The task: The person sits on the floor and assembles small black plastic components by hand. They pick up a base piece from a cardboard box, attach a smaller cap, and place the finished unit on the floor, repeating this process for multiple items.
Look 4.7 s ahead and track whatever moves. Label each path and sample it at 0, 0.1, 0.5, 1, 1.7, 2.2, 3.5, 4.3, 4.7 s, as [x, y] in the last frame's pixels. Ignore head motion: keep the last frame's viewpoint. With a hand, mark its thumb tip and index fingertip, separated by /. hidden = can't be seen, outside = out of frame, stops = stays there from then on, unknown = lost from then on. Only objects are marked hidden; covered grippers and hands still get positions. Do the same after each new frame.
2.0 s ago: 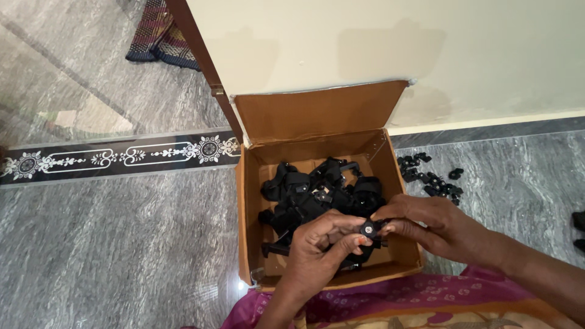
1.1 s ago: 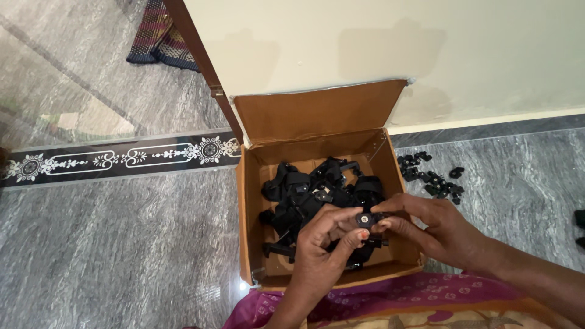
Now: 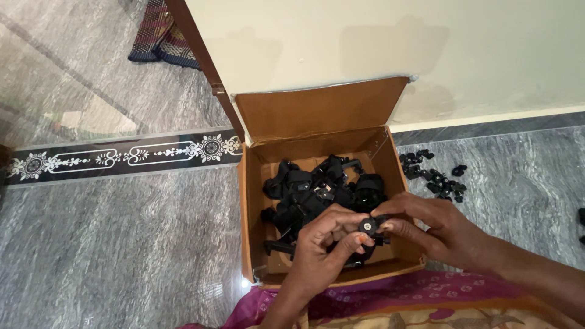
black plastic mount piece with metal screw: [368, 226] [369, 228] [370, 238] [367, 224] [368, 226] [371, 233] [365, 216] [364, 220] [364, 214]
left hand: [363, 236]/[367, 217] [363, 235]/[366, 221] [359, 243]/[366, 232] [368, 234]/[361, 218] [371, 238]/[367, 217] [360, 240]/[368, 227] [370, 231]/[354, 211] [367, 229]/[354, 217] [360, 225]/[353, 206]
right hand: [390, 229]/[376, 216] [388, 230]/[374, 216] [391, 239]/[375, 227] [388, 234]/[379, 212] [387, 232]/[378, 212] [389, 237]/[375, 218] [386, 225]/[380, 205] [383, 237]/[382, 218] [383, 229]/[377, 209]

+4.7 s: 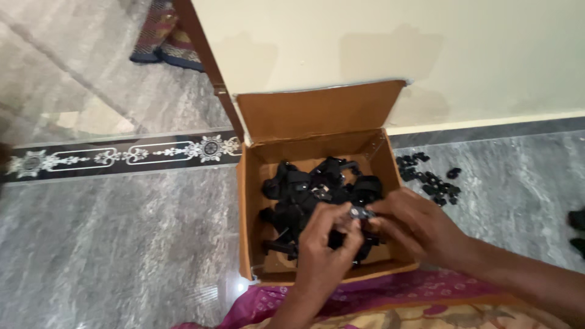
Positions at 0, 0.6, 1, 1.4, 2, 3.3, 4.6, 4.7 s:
black plastic mount piece with metal screw: [360, 213] [420, 166] hidden hidden hidden hidden hidden hidden
black plastic mount piece with metal screw: hidden hidden hidden [438, 199] [386, 158] [368, 174] [368, 166] [366, 163]
left hand: [356, 224]/[350, 205] [336, 221]/[326, 207] [332, 227]/[330, 219] [328, 218]/[324, 213] [317, 191]/[313, 181] [362, 184]/[362, 171] [358, 181]/[355, 175] [356, 176]/[352, 168]
right hand: [379, 228]/[373, 208] [424, 169]/[430, 170] [441, 211]/[438, 209] [437, 209]/[437, 205] [398, 152]/[386, 148] [378, 183]/[367, 164] [375, 174]/[376, 160] [373, 172]/[377, 151]

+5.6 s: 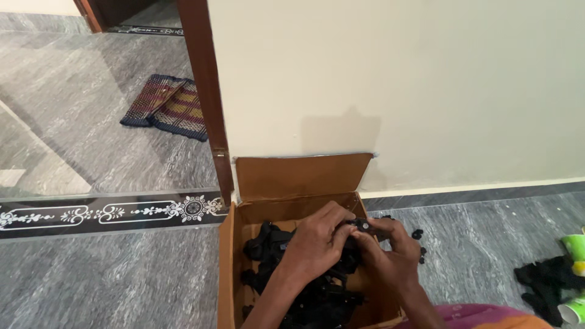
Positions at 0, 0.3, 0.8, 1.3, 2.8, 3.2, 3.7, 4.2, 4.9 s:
black plastic mount piece with metal screw: [362, 225] [368, 229] [367, 228] [369, 234] [365, 239] [365, 241] [371, 242] stops
left hand: [352, 227]/[351, 221] [357, 231]/[357, 224] [355, 235]/[355, 225] [357, 237]/[356, 230] [354, 246]/[357, 237] [353, 244]/[357, 234] [360, 247]/[362, 236] stops
right hand: [358, 236]/[372, 223] [363, 237]/[377, 228] [369, 240]/[387, 221] [362, 241]/[378, 231] [365, 245]/[374, 232] [362, 247]/[365, 226] [361, 247]/[377, 229] stops

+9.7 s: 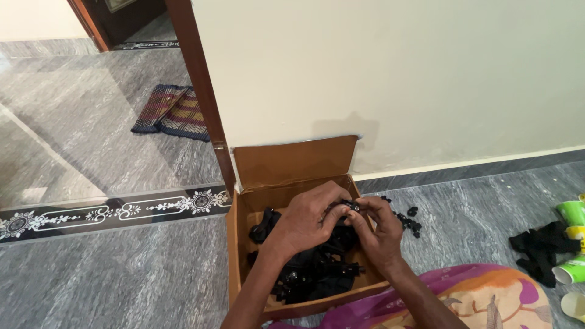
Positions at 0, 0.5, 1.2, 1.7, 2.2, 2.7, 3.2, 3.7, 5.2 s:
black plastic mount piece with metal screw: [355, 207] [352, 206] [354, 204] [354, 203] [347, 203] [346, 200] [344, 201] [343, 199] hidden
left hand: [345, 209]/[346, 200] [345, 206]/[344, 200] [343, 213]/[339, 202] [343, 214]/[338, 206] [343, 212]/[339, 208] [343, 209]/[345, 194] [346, 212]/[343, 198] [344, 208]/[335, 198] [325, 198]/[321, 198]
right hand: [352, 214]/[359, 200] [348, 215]/[352, 198] [352, 213]/[362, 193] [353, 212]/[358, 194] [352, 212]/[358, 200] [351, 210]/[356, 198] [351, 211]/[351, 200] [352, 209]/[351, 199] [389, 248]/[391, 244]

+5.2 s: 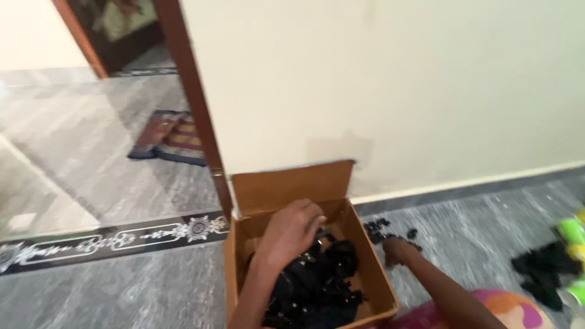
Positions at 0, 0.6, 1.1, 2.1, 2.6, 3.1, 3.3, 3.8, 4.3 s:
black plastic mount piece with metal screw: hidden [349, 230] [333, 225] [313, 210] [315, 210] [330, 221] [333, 218] [328, 210] [323, 207]
open brown cardboard box: [303, 259] [303, 259] [303, 259] [310, 259] [306, 278] [306, 262] stops
left hand: [321, 219]/[317, 218] [347, 238]/[352, 215] [340, 236]/[339, 220] [323, 218]/[321, 194] [322, 220]/[321, 198] [333, 230]/[336, 204] [335, 228]/[334, 205] [325, 225]/[327, 210] [319, 216]/[320, 194]
right hand: [388, 263]/[390, 258] [350, 222]/[339, 222] [347, 218]/[336, 233] [334, 312]/[337, 307] outside [352, 222]/[347, 205] [346, 223]/[339, 202] [336, 218]/[331, 198] [330, 215]/[325, 201]

